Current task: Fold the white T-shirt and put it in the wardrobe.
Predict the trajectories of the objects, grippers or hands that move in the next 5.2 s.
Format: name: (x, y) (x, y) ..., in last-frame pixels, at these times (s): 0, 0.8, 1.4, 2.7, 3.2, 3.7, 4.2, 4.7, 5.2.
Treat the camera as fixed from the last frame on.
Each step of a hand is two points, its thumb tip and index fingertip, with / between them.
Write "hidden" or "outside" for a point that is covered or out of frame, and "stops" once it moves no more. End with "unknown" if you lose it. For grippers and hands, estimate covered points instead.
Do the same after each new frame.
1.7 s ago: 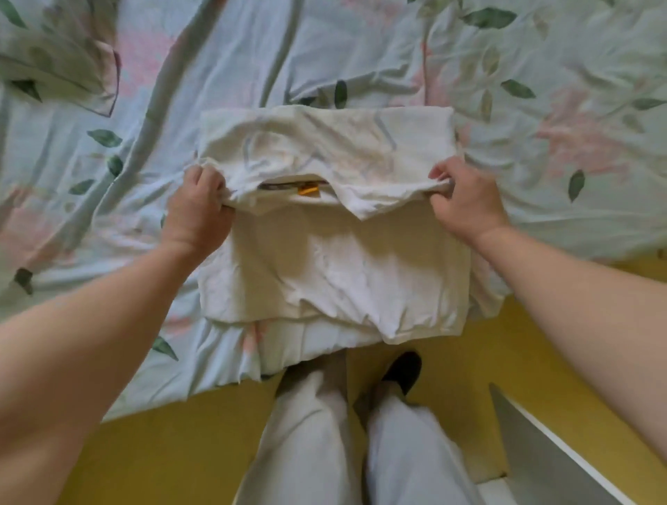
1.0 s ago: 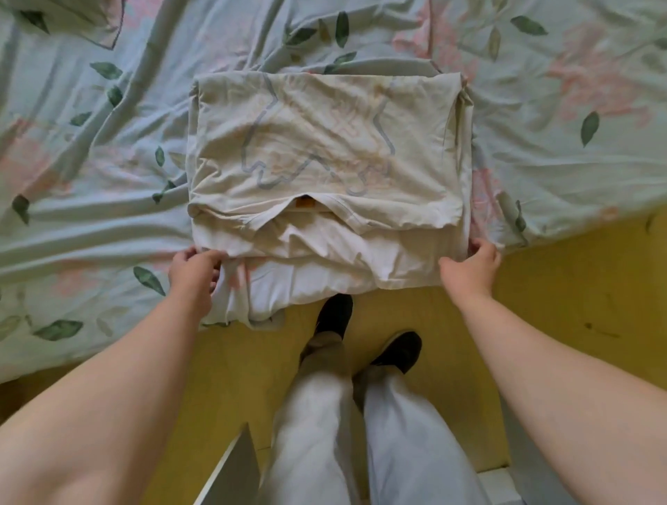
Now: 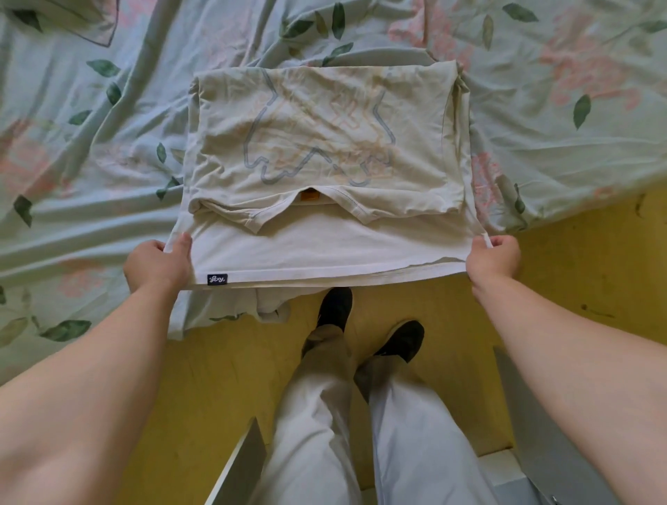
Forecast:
white printed T-shirt: (329, 177) (329, 172) (329, 174) (331, 179) (330, 184) (327, 183) (332, 176) (334, 185) (326, 127)
left hand: (181, 232)/(175, 262) (247, 210)/(238, 215) (220, 219)/(224, 230) (209, 236)/(210, 240) (271, 288)/(258, 287) (196, 105)/(197, 127) (173, 84)/(163, 95) unknown
right hand: (484, 238)/(487, 242) (437, 202)/(436, 206) (456, 202)/(458, 208) (470, 218)/(462, 231) (406, 278)/(417, 271) (448, 129)/(474, 135) (471, 55)/(468, 74) (465, 52)/(470, 61) outside

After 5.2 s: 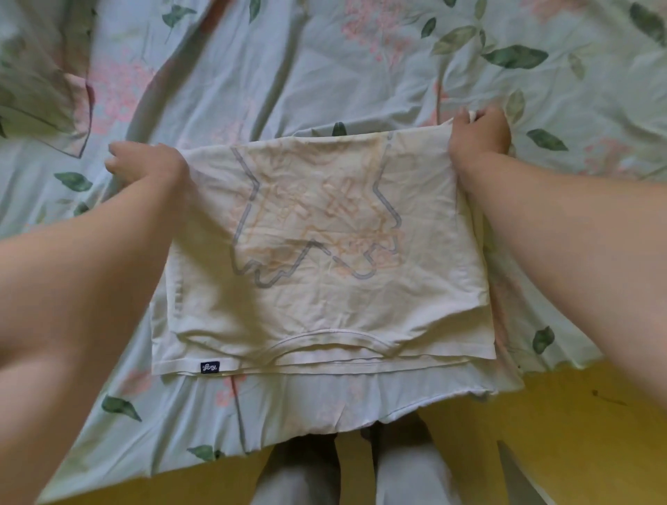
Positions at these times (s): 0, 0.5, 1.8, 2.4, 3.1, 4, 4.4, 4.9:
white printed T-shirt: (323, 252) (333, 255) (203, 313) (174, 310) (199, 305) (199, 305) (227, 330) (248, 288)
left hand: (152, 148)/(130, 151) (530, 300)/(483, 294) (214, 343)/(221, 324) (177, 328)/(183, 317) (150, 306)/(166, 274) (178, 381)/(214, 353) (168, 363)/(183, 351) (171, 274)/(180, 281)
right hand: (465, 105)/(470, 115) (442, 127)/(454, 141) (203, 169)/(203, 143) (137, 184)/(143, 170) (296, 295)/(285, 279) (332, 352)/(295, 345) (324, 334)/(299, 334) (308, 241)/(309, 254)

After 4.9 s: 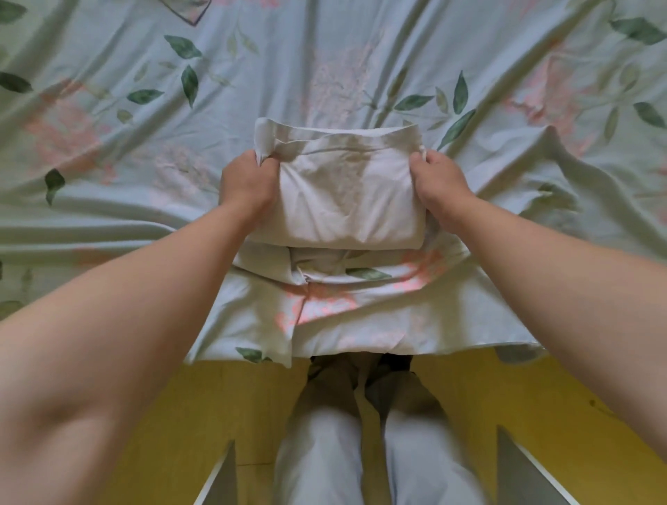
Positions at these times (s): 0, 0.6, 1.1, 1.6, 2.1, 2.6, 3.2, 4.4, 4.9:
white printed T-shirt: (342, 187) (342, 193) (341, 196) (563, 410) hidden hidden hidden hidden hidden
left hand: (271, 154)/(270, 170) (327, 162)/(332, 99) (314, 184)/(308, 145) (320, 227)/(340, 180) unknown
right hand: (414, 152)/(406, 169) (358, 158)/(386, 106) (366, 176)/(389, 156) (655, 389)/outside unknown

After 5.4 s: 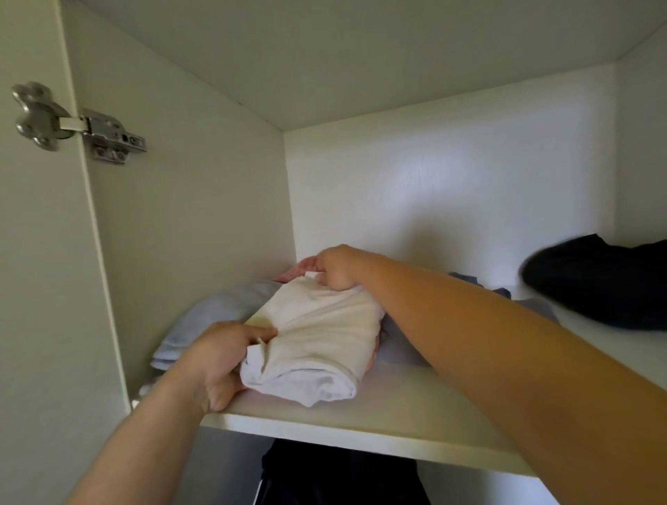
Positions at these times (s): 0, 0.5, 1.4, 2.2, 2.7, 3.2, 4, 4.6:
white printed T-shirt: (315, 335) (331, 320) (328, 306) (271, 257) (378, 206) (463, 231) (502, 319) (545, 330)
folded dark taupe garment: (401, 344) (401, 344) (401, 344) (401, 344) (401, 344) (401, 344) (401, 344) (578, 391)
left hand: (278, 341)/(284, 344) (357, 435)/(364, 311) (379, 405)/(342, 293) (341, 357)/(266, 276) (302, 263)/(323, 227) (380, 258)/(400, 221) (451, 329)/(462, 297) (507, 360)/(505, 336)
right hand: (316, 278)/(313, 268) (351, 272)/(372, 283) (336, 237)/(353, 246) (292, 155)/(296, 162) (467, 133)/(459, 129) (586, 190)/(564, 203) (542, 301)/(552, 320) (613, 344)/(633, 346)

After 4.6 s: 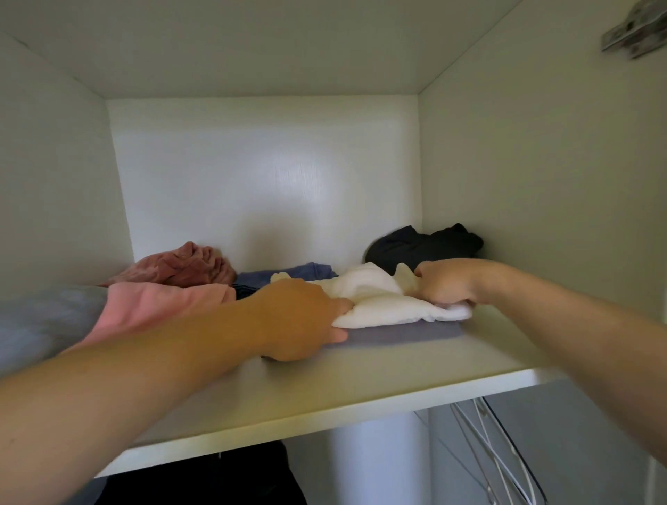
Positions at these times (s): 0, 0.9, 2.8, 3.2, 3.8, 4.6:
white printed T-shirt: (375, 300) (401, 331) (467, 348) stops
folded dark taupe garment: (380, 334) (408, 369) (504, 361) stops
folded salmon pink garment: (156, 307) (156, 307) (199, 284) (299, 174) (409, 292) (433, 304)
left hand: (348, 330)/(348, 310) (384, 285)/(372, 299) (188, 295)/(175, 251) (253, 198)/(275, 164) (317, 302)/(322, 297) (362, 295)/(376, 308)
right hand: (418, 304)/(430, 304) (383, 280)/(374, 267) unknown

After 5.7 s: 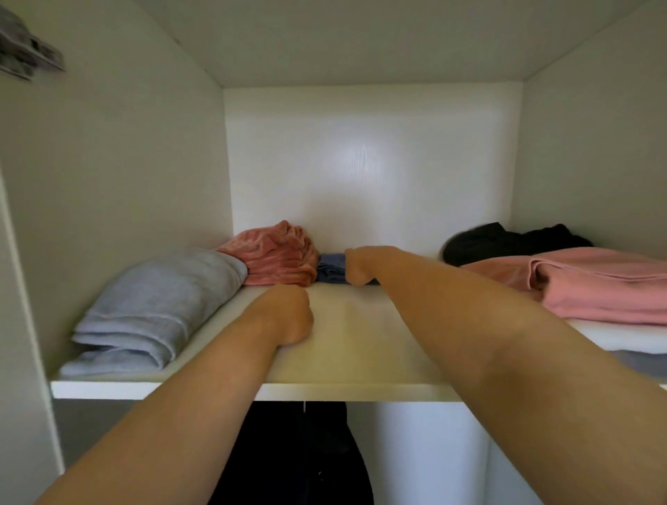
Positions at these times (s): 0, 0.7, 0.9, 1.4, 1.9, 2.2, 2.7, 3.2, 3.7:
folded blue garment: (336, 269) (352, 304) (346, 344) (330, 340) (326, 336) (321, 314) (295, 338) (304, 332) (286, 325)
folded light grey garment: (158, 310) (158, 310) (158, 310) (158, 310) (158, 310) (158, 310) (207, 283) (206, 279) (231, 251)
left hand: (305, 303)/(304, 301) (284, 290)/(290, 280) (318, 297)/(333, 296) (333, 412)/(330, 361) (277, 356)/(305, 350) (255, 332)/(248, 348) (224, 301)/(194, 278) (188, 309)/(174, 283) (189, 217)/(182, 212)
right hand: (353, 280)/(352, 259) (335, 278)/(348, 278) (337, 320)/(371, 327) (346, 298)/(356, 292) (320, 309)/(339, 311) (319, 270)/(331, 279) (298, 297)/(319, 290) (292, 300)/(315, 305) (279, 318)/(298, 328)

